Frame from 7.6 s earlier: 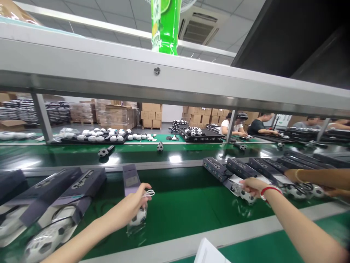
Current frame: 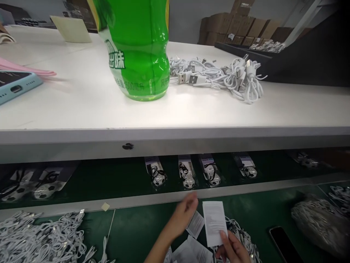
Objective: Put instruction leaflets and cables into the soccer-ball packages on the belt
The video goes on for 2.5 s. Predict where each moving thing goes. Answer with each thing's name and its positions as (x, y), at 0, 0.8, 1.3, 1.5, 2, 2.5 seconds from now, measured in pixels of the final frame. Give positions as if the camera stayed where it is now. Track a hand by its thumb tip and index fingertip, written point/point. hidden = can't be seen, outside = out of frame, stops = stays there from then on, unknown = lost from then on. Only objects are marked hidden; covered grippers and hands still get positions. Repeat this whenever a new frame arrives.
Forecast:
white instruction leaflet: (215, 223) (228, 172) (221, 169) (218, 167) (211, 165) (220, 167)
left hand: (196, 201)/(197, 193) (191, 183)/(199, 173) (211, 172)/(210, 168) (213, 175)/(216, 168) (165, 216)/(171, 209) unknown
right hand: (218, 229)/(212, 230) (239, 184)/(237, 177) (228, 173)/(223, 166) (227, 180)/(225, 172) (208, 171)/(212, 166) (222, 174)/(218, 166)

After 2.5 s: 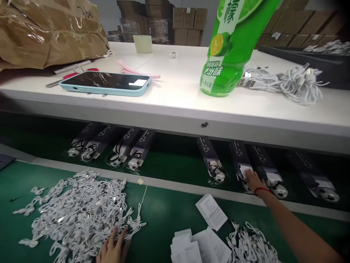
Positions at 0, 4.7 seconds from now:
right hand: (248, 178)/(243, 170) (197, 162)/(194, 165)

